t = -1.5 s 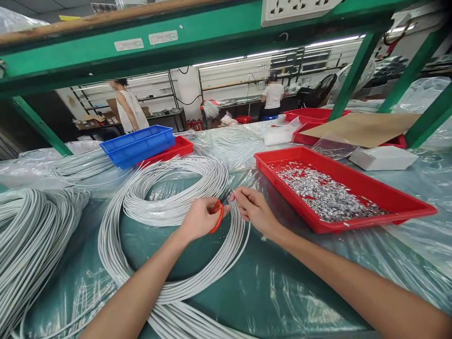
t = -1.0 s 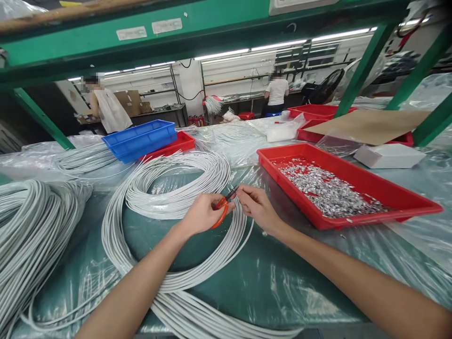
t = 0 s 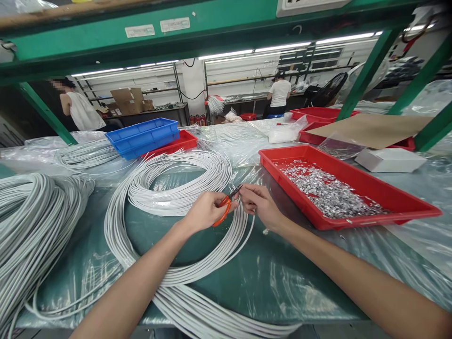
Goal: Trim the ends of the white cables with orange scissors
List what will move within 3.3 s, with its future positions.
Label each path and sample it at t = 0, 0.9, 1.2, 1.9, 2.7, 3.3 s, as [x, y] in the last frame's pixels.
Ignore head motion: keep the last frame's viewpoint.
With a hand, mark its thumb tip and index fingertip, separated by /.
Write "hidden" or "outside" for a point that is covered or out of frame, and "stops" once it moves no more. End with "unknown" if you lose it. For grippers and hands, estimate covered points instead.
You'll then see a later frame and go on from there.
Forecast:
left hand: [238, 205]/[223, 213] [239, 206]/[221, 218] [241, 206]/[228, 218] [238, 206]/[219, 214] [240, 207]/[223, 218] [241, 202]/[232, 218]

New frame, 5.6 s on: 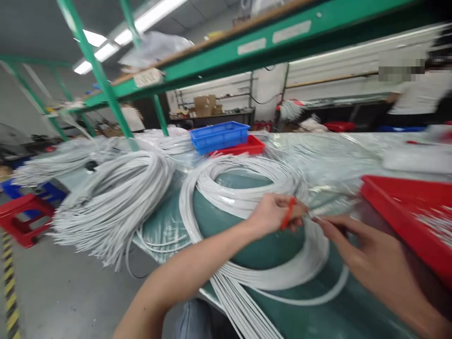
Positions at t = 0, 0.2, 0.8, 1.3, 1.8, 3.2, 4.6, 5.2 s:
orange scissors: [290, 210] [291, 215] [297, 221] [301, 227] [298, 225] [297, 214] [301, 221] [296, 218]
white cable: [344, 278] [344, 288] [349, 268] [349, 270] [345, 270] [345, 286] [347, 283] [333, 249]
left hand: [319, 210]/[307, 218] [320, 214]/[315, 220] [306, 228]/[298, 230] [301, 233]/[294, 237] [298, 230]/[291, 234] [327, 222]/[315, 220] [303, 227]/[301, 230] [319, 225]/[305, 225]

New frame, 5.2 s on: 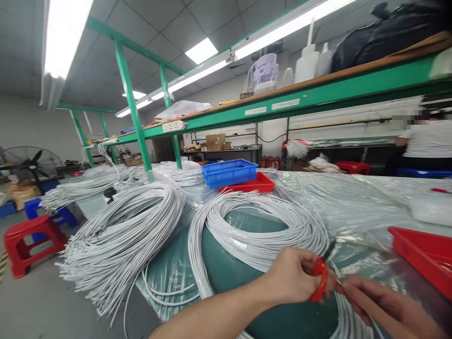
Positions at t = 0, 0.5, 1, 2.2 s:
orange scissors: [321, 276] [325, 282] [310, 270] [312, 269]
white cable: [376, 330] outside outside outside
left hand: [350, 289]/[333, 287] [347, 286]/[325, 288] [346, 278]/[323, 290] [344, 268]/[329, 289]

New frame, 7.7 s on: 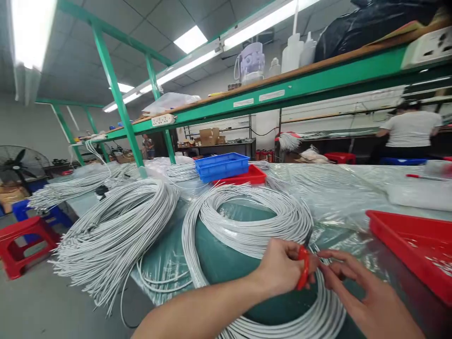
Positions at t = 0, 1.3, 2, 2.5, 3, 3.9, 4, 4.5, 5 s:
orange scissors: [304, 264] [304, 262] [299, 261] [300, 260] [300, 259] [303, 261] [303, 258] [292, 244] [283, 233]
white cable: [323, 266] outside outside outside outside outside outside outside outside

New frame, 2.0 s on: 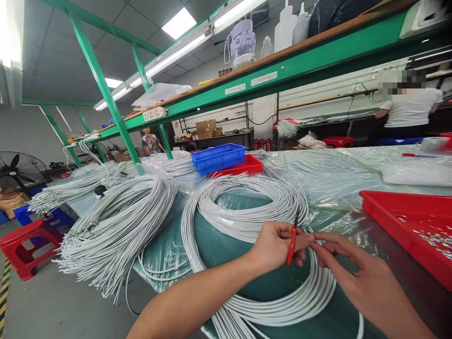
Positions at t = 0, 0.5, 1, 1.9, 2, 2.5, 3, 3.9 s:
orange scissors: [292, 241] [293, 240] [294, 239] [296, 241] [297, 238] [286, 226] [278, 217] [283, 218]
white cable: [361, 323] [366, 335] outside [370, 328] [364, 322] outside outside hidden
right hand: [316, 247]/[312, 239] [306, 243]/[305, 235] [315, 241]/[313, 240] [320, 240]/[310, 239] [319, 240]/[309, 236] [342, 255]/[343, 262] outside unknown

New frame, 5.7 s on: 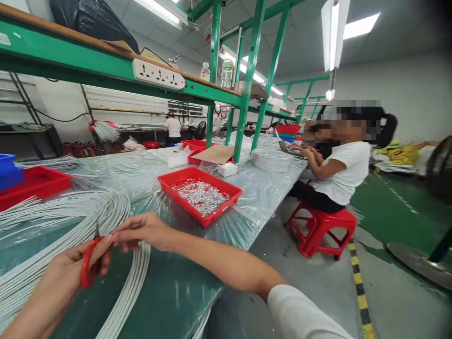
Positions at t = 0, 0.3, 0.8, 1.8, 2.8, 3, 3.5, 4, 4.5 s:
orange scissors: [92, 257] [90, 257] [119, 245] [114, 252] [105, 247] [103, 249] [95, 248] [83, 243] [94, 244]
white cable: [147, 259] [138, 267] hidden hidden hidden hidden hidden hidden hidden
white cable: hidden hidden hidden hidden hidden [147, 249] [140, 246] [143, 254] [144, 265]
left hand: [115, 238]/[112, 260] [117, 229]/[110, 254] [122, 249]/[113, 253] [120, 246]/[112, 262] [112, 241]/[103, 259] [112, 242]/[98, 263] [115, 235]/[104, 252] [103, 228]/[103, 236] [108, 234]/[109, 240]
right hand: [111, 240]/[110, 238] [110, 233]/[117, 233] [165, 191]/[169, 194] [210, 163]/[211, 164] unknown

